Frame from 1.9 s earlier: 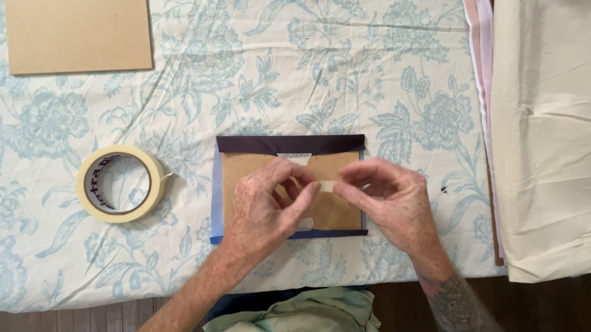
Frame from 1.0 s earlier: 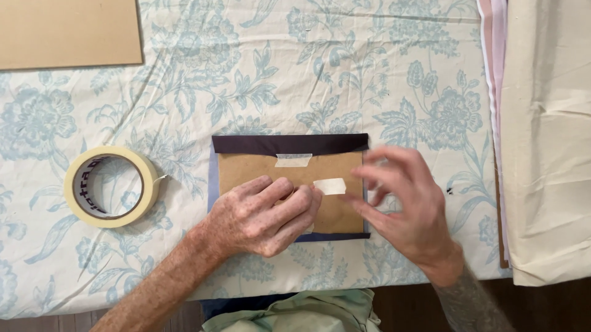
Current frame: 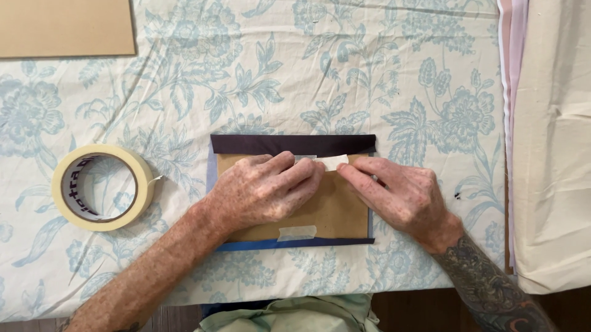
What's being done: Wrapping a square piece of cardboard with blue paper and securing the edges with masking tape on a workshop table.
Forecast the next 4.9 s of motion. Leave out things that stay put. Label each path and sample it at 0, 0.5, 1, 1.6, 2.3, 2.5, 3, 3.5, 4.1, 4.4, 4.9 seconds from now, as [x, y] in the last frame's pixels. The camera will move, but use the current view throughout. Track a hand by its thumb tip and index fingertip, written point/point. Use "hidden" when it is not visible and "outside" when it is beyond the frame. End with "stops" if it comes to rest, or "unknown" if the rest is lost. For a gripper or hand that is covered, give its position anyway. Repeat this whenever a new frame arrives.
left hand: [313, 172]/[310, 179] [313, 173]/[310, 180] [315, 166]/[308, 176] [315, 164]/[313, 166] [304, 160]/[302, 166] [314, 160]/[305, 154] [325, 166]/[313, 159] [331, 159]/[322, 157] [317, 161]/[320, 160] [320, 171]/[321, 166] [320, 169]/[323, 163]
right hand: [347, 173]/[343, 170] [342, 173]/[335, 174] [343, 164]/[338, 167] [344, 162]/[338, 164] [351, 160]/[339, 155] [353, 159]/[340, 156] [347, 161]/[339, 153] [345, 159]/[338, 153] [339, 163]/[334, 157] [340, 164]/[336, 162] [343, 164]/[338, 163]

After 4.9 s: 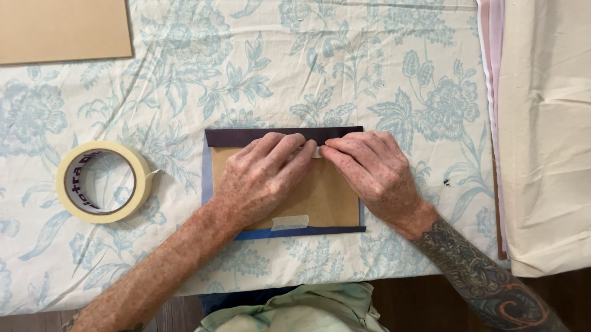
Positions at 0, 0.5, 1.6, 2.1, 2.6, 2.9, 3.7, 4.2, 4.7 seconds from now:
left hand: [309, 157]/[312, 152] [305, 162]/[307, 158] [307, 164]/[303, 165] [306, 164]/[302, 165] [319, 198]/[305, 155] [321, 202]/[306, 162] [300, 185]/[300, 154] [315, 200]/[301, 161] [321, 213]/[302, 162]
right hand: [330, 152]/[326, 150] [328, 154]/[323, 151] [328, 155]/[324, 154] [329, 156]/[324, 154] [338, 174]/[330, 158] [337, 169]/[332, 156] [342, 162]/[342, 152] [320, 152]/[332, 157] [323, 163]/[326, 160]

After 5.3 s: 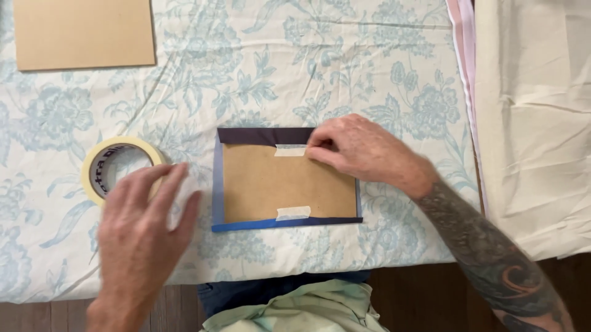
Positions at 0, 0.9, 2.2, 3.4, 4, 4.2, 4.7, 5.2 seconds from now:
roll of masking tape: [123, 172] [182, 220] [166, 227] [168, 223] [175, 223] [179, 222] [168, 228] [144, 235]
left hand: [203, 194]/[186, 161] [209, 243]/[199, 211] [196, 247]/[198, 196] [204, 219]/[200, 215] [209, 222]/[208, 210] [211, 220]/[208, 211] [206, 218]/[204, 212] [171, 232]/[176, 223]
right hand: [306, 155]/[309, 156] [213, 219]/[212, 213] [206, 213]/[205, 207] [210, 215]/[203, 206] [216, 214]/[215, 187] [216, 214]/[213, 200] [214, 216]/[211, 207] [182, 265]/[186, 249]

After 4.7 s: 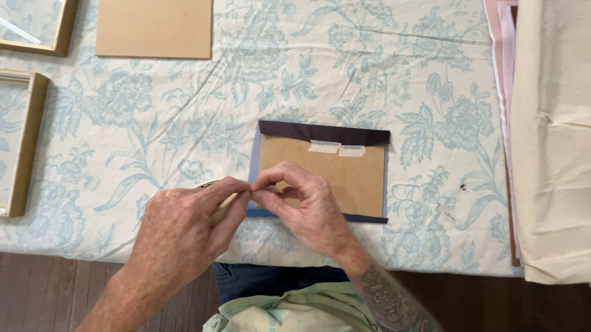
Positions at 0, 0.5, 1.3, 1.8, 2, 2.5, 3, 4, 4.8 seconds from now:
roll of masking tape: [212, 203] [191, 207] [172, 169] stops
strip of masking tape: hidden hidden [370, 220] [351, 212] [350, 210] [348, 212] stops
left hand: [246, 198]/[245, 193] [215, 207]/[220, 199] [321, 230]/[319, 208] [345, 212]/[350, 202] [342, 205]/[349, 202] [339, 204]/[348, 195] [336, 204]/[348, 192] [341, 208]/[352, 191] [328, 212]/[350, 193]
right hand: [254, 196]/[252, 188] [226, 235]/[231, 221] [373, 232]/[371, 221] [356, 213]/[358, 205] [356, 210]/[357, 208] [355, 212]/[359, 207] [352, 213]/[358, 203] stops

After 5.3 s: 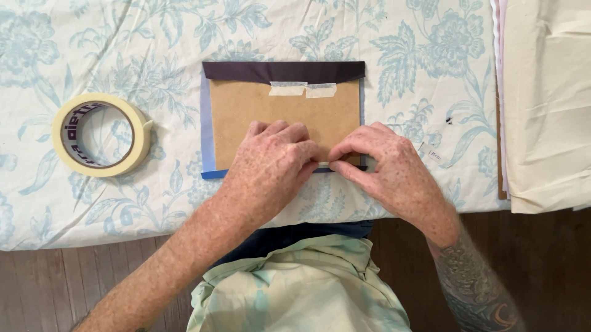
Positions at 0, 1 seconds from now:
left hand: [316, 165]/[320, 155] [318, 157]/[308, 161]

